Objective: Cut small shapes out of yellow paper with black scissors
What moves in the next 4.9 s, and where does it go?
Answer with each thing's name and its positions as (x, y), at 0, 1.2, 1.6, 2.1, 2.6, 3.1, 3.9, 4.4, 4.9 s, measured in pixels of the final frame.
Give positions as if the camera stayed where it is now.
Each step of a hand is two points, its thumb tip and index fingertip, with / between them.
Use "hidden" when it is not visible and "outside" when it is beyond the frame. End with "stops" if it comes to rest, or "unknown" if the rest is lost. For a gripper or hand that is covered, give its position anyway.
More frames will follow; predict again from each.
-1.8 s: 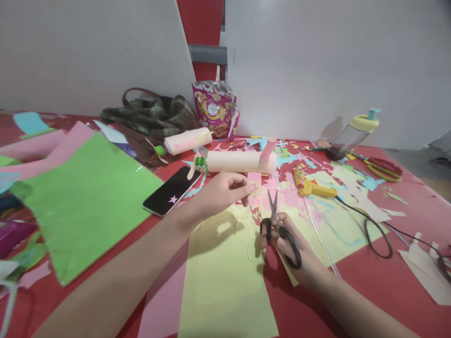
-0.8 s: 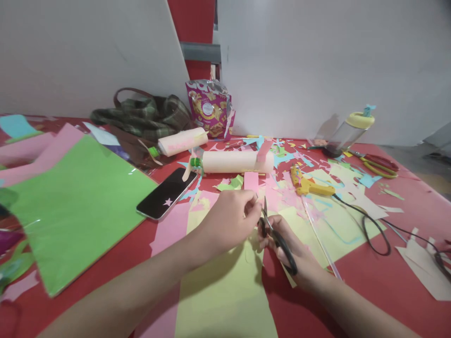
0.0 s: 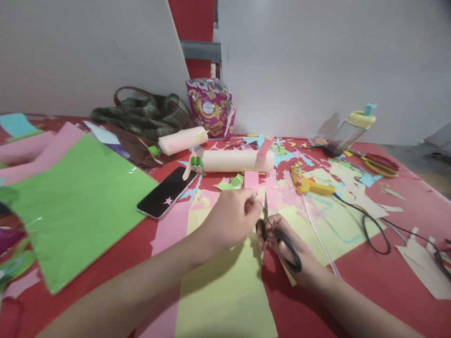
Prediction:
black scissors: (270, 227) (271, 228) (271, 227) (271, 228) (271, 228) (271, 228) (271, 227) (292, 214) (294, 215)
small yellow paper piece: (259, 201) (260, 200) (261, 199) (260, 199) (260, 199) (260, 199) (258, 195) (274, 221) (275, 225)
left hand: (258, 202)/(251, 216) (264, 200)/(252, 216) (263, 200)/(252, 216) (263, 200)/(251, 216) (264, 202)/(253, 217) (264, 200)/(255, 217) (261, 195)/(253, 214) (273, 221)/(261, 234) (273, 232)/(260, 242)
right hand: (281, 244)/(272, 233) (279, 240)/(272, 236) (281, 240)/(272, 237) (279, 241)/(273, 237) (280, 240)/(272, 237) (278, 240)/(273, 236) (280, 240)/(270, 235) (278, 224)/(291, 219) (278, 225)/(293, 220)

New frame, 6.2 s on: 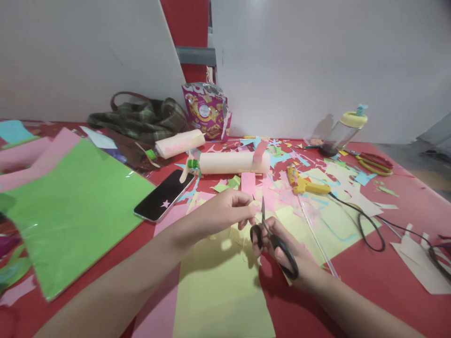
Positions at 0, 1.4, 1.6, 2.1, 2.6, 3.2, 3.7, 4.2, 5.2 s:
black scissors: (267, 231) (268, 229) (269, 229) (270, 228) (271, 229) (274, 230) (274, 231) (272, 231) (283, 215)
small yellow paper piece: (256, 207) (259, 207) (260, 207) (263, 208) (264, 209) (268, 212) (268, 213) (267, 212) (265, 232)
left hand: (260, 210)/(251, 226) (262, 212)/(257, 229) (267, 211)/(259, 228) (268, 208)/(259, 229) (270, 209)/(264, 231) (270, 212)/(266, 232) (271, 213)/(266, 232) (271, 213)/(266, 230) (263, 239)/(259, 255)
right hand: (279, 252)/(269, 240) (277, 243)/(266, 238) (276, 240)/(266, 235) (275, 240)/(269, 239) (275, 238)/(267, 237) (279, 238)/(270, 238) (276, 240)/(266, 239) (276, 240)/(266, 234) (270, 231)/(282, 222)

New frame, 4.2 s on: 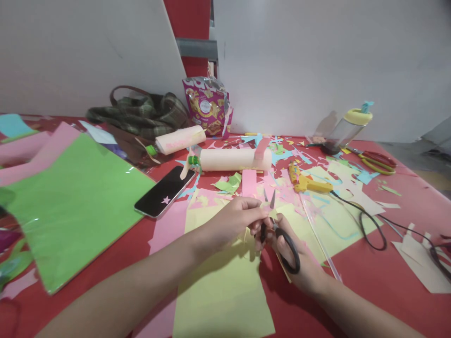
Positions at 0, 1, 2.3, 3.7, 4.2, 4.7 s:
black scissors: (273, 228) (285, 213) (285, 215) (268, 227) (267, 227) (264, 230)
small yellow paper piece: (268, 209) (267, 230) (268, 225) (257, 204) (256, 204) (252, 207)
left hand: (272, 211)/(267, 228) (264, 237)/(260, 252) (268, 229)/(257, 242) (259, 205)/(247, 216) (257, 204)/(242, 214) (253, 208)/(235, 214)
right hand: (277, 238)/(267, 231) (271, 229)/(283, 220) (269, 228)/(283, 220) (276, 245)/(266, 236) (275, 246)/(267, 236) (273, 247)/(267, 240)

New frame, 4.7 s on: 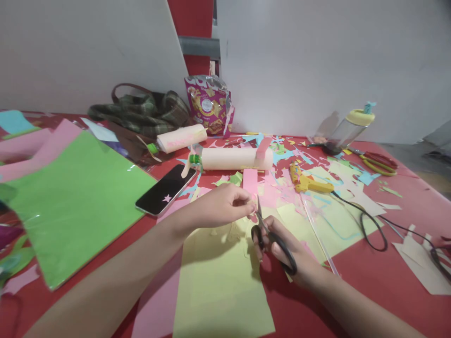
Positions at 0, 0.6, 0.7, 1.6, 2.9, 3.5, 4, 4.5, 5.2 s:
small yellow paper piece: (254, 207) (250, 210) (250, 210) (250, 210) (256, 205) (259, 204) (262, 204) stops
left hand: (254, 207)/(236, 213) (252, 209)/(241, 221) (252, 209)/(239, 221) (250, 209)/(241, 222) (260, 209)/(246, 222) (261, 206)/(253, 220) (266, 206)/(265, 223) (266, 207)/(262, 225) (266, 207)/(262, 225)
right hand: (274, 247)/(269, 239) (272, 248)/(269, 242) (275, 249)/(269, 242) (272, 247)/(269, 243) (277, 243)/(269, 247) (276, 238)/(267, 241) (272, 236)/(267, 238) stops

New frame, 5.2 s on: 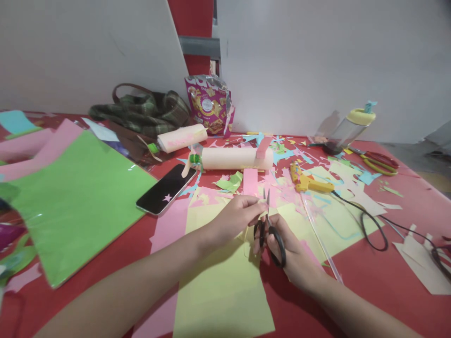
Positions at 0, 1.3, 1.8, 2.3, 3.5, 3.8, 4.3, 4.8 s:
black scissors: (268, 225) (284, 214) (285, 214) (274, 217) (268, 226) stops
small yellow paper piece: (264, 205) (266, 223) (268, 221) (254, 198) stops
left hand: (266, 206)/(262, 224) (264, 227)/(262, 240) (267, 222)/(264, 234) (257, 201)/(248, 212) (259, 200)/(254, 212) (259, 200)/(250, 212) (258, 199)/(247, 211) (257, 202)/(245, 213)
right hand: (270, 233)/(266, 235) (266, 228)/(282, 217) (269, 225)/(282, 216) (266, 228)/(278, 221) (275, 239)/(269, 233) stops

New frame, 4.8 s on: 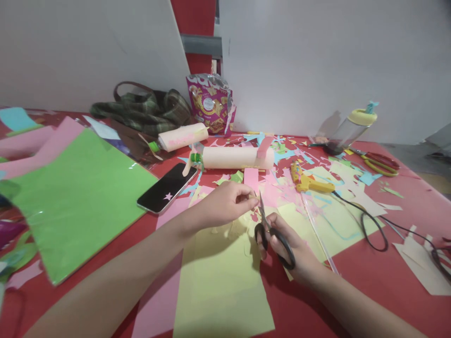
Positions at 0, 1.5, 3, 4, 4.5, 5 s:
black scissors: (267, 225) (271, 223) (269, 225) (267, 223) (282, 211) (289, 212)
small yellow paper piece: (256, 197) (263, 200) (264, 205) (261, 205) (267, 213) (271, 220)
left hand: (258, 201)/(246, 212) (265, 201)/(262, 216) (265, 208)/(261, 223) (263, 207)/(252, 219) (268, 215)/(262, 228) (271, 224)/(262, 234)
right hand: (270, 237)/(272, 236) (276, 230)/(271, 233) (270, 231)/(268, 236) (267, 231)/(269, 235) (277, 220)/(284, 219) (272, 222)/(283, 214)

